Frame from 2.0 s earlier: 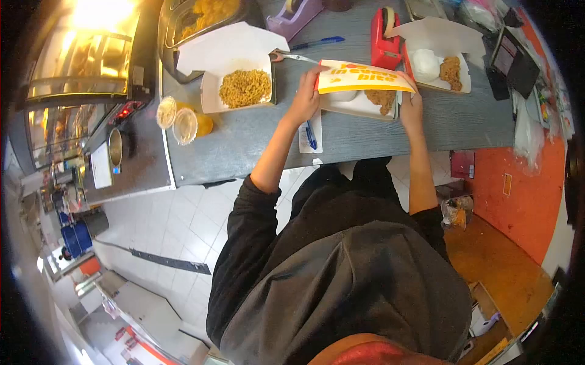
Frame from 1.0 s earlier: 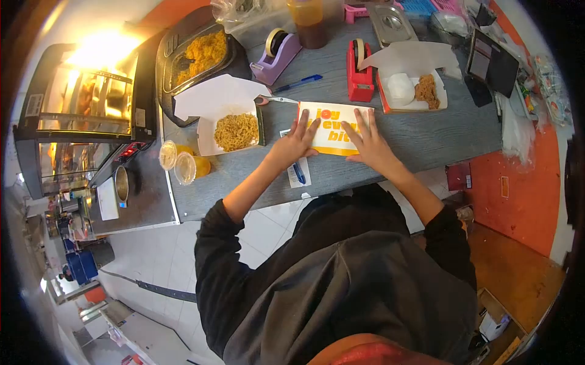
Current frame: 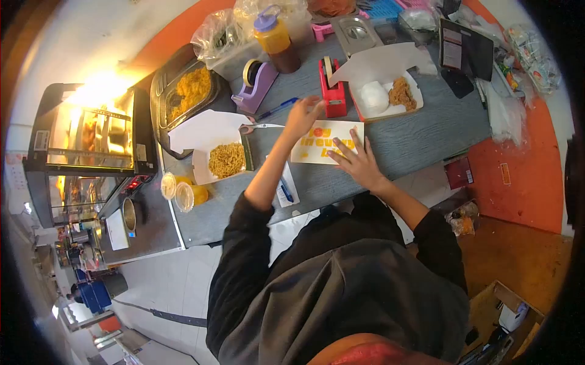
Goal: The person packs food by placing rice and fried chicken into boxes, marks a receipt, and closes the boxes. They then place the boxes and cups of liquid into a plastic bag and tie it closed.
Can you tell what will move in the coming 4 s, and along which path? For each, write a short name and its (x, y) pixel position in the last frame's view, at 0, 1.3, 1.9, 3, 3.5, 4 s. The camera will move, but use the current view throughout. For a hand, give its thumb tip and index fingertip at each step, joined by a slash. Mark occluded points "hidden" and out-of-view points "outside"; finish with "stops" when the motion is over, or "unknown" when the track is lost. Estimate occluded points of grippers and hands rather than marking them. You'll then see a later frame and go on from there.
printed takeout box of rice and fried chicken: (327, 142) (337, 139) (341, 162) stops
printed takeout box of rice and fried chicken: (386, 91) (386, 91) (401, 85) (340, 127) stops
left hand: (325, 113)/(321, 103) (335, 167)/(332, 154) (364, 98)/(357, 84) (294, 96)/(293, 91) (303, 87)/(296, 82) (304, 134)/(300, 118)
right hand: (338, 169)/(330, 152) (354, 169)/(347, 146) (431, 89)/(432, 85) (378, 90)/(379, 75) (360, 75)/(363, 63) (381, 114)/(373, 104)

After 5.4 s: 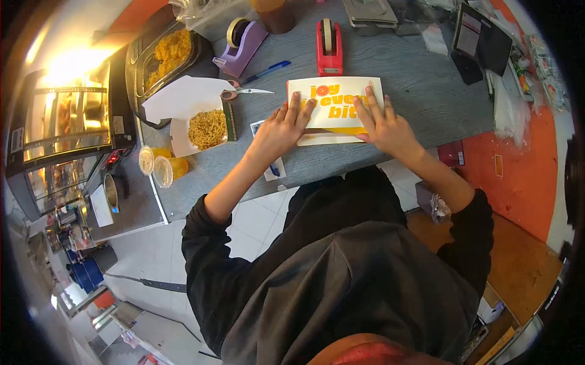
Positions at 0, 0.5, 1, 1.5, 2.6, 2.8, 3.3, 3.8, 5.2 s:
printed takeout box of rice and fried chicken: (335, 106) (336, 105) (337, 108) (337, 114) (332, 109) (330, 110) (332, 112) hidden (336, 136)
printed takeout box of noodles: (201, 124) (201, 124) (201, 124) (201, 124) (201, 124) (201, 124) (211, 117) (327, 100) (341, 104)
red tape dispenser: (329, 48) (329, 48) (329, 48) (329, 44) (322, 34) stops
left hand: (301, 126)/(311, 100) (304, 130)/(314, 100) (321, 145)/(328, 115) (323, 72)/(319, 50) (335, 144)/(332, 128) (319, 153)/(324, 137) (178, 124)/(176, 125) (251, 94)/(249, 95) (280, 103)/(279, 87)
right hand: (360, 134)/(357, 98) (370, 120)/(363, 99) (354, 143)/(350, 121) (355, 147)/(352, 130) (353, 140)/(349, 125) (352, 144)/(347, 125) (355, 144)/(351, 127) (412, 101)/(411, 66) (405, 90)/(394, 72)

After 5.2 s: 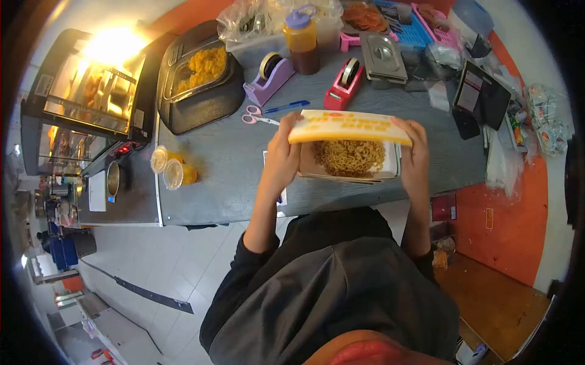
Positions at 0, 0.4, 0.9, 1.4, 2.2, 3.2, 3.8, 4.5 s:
white paper receipt: (280, 193) (280, 193) (280, 193) (280, 193) hidden (278, 156) (382, 140) (382, 142)
left hand: (301, 134)/(302, 121) (310, 161)/(303, 134) (309, 171)/(323, 142) (309, 164)/(327, 141) (315, 101)/(320, 101) (278, 137)/(274, 131) (298, 83)/(294, 84) (321, 80)/(325, 80)
right hand: (402, 137)/(396, 122) (392, 160)/(396, 134) (382, 175)/(380, 144) (379, 169)/(380, 143) (361, 174)/(366, 159) (340, 165)/(346, 138) (389, 138)/(390, 127) (380, 154)/(383, 119)

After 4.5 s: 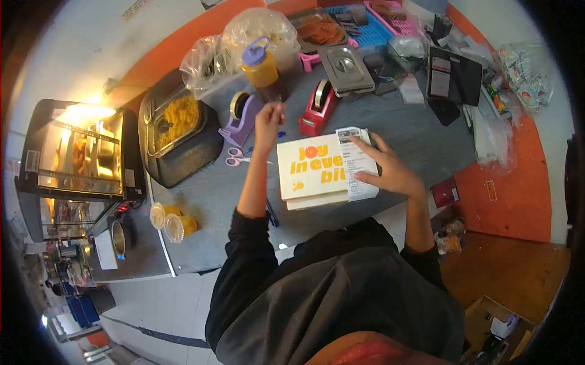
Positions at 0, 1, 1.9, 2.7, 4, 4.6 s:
printed takeout box of noodles: (322, 166) (341, 180) (445, 116) stops
white paper receipt: (357, 164) (380, 176) (468, 111) stops
left hand: (289, 112)/(293, 110) (304, 191)/(314, 182) (443, 124)/(435, 93) (505, 143)/(510, 134) (505, 136)/(507, 128) (502, 133)/(503, 125)
right hand: (358, 175)/(355, 138) (385, 198)/(393, 158) (500, 140)/(500, 139) (518, 148)/(518, 147) (511, 143)/(508, 142) (516, 132)/(514, 130)

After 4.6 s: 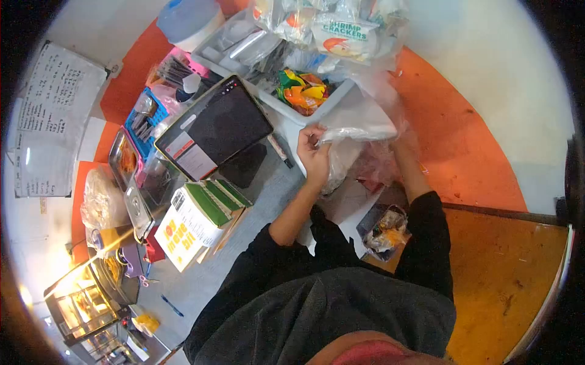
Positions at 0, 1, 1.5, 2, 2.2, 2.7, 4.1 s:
clear plastic bag: (379, 155) (415, 159) (507, 271) (315, 327) (250, 330) (184, 363) (165, 309)
left hand: (329, 144)/(319, 134) (374, 204)/(380, 186) (425, 283)/(464, 226) (220, 311)/(238, 293) (186, 307)/(190, 303) (195, 346)/(197, 357) (163, 326)/(161, 323)
right hand: (385, 97)/(384, 94) (440, 182)/(433, 169) unknown

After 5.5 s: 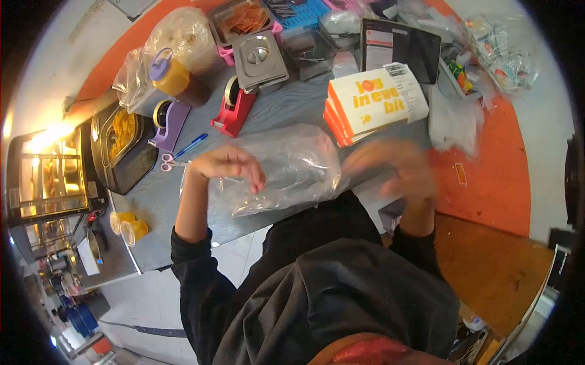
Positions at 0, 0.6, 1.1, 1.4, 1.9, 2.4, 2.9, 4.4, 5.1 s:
printed takeout box of rice and fried chicken: (346, 122) hidden hidden hidden hidden (320, 156) (299, 150) stops
printed takeout box of noodles: (377, 100) (380, 97) (227, 195) (203, 186) (254, 175) (288, 146) (260, 162) stops
white paper receipt: (407, 92) (416, 87) (277, 170) (205, 146) (253, 131) (282, 116) (251, 131) stops
clear plastic bag: (279, 171) (279, 171) (279, 171) (279, 171) (279, 171) (279, 171) (279, 171) (273, 194) (277, 174)
left hand: (249, 187)/(270, 182) (331, 94)/(353, 99) (198, 220)/(217, 206) (177, 233)/(205, 207) (222, 217)/(242, 186) (279, 189)/(305, 167) (287, 213)/(291, 210) (247, 223)/(245, 222) (215, 153)/(210, 150)
right hand: (374, 186)/(356, 165) (425, 105)/(409, 98) (284, 163)/(272, 161) (213, 136)/(208, 145) (254, 124)/(247, 133) (284, 95)/(276, 98) (265, 98)/(261, 96) (330, 160)/(332, 157) (307, 120)/(292, 114)

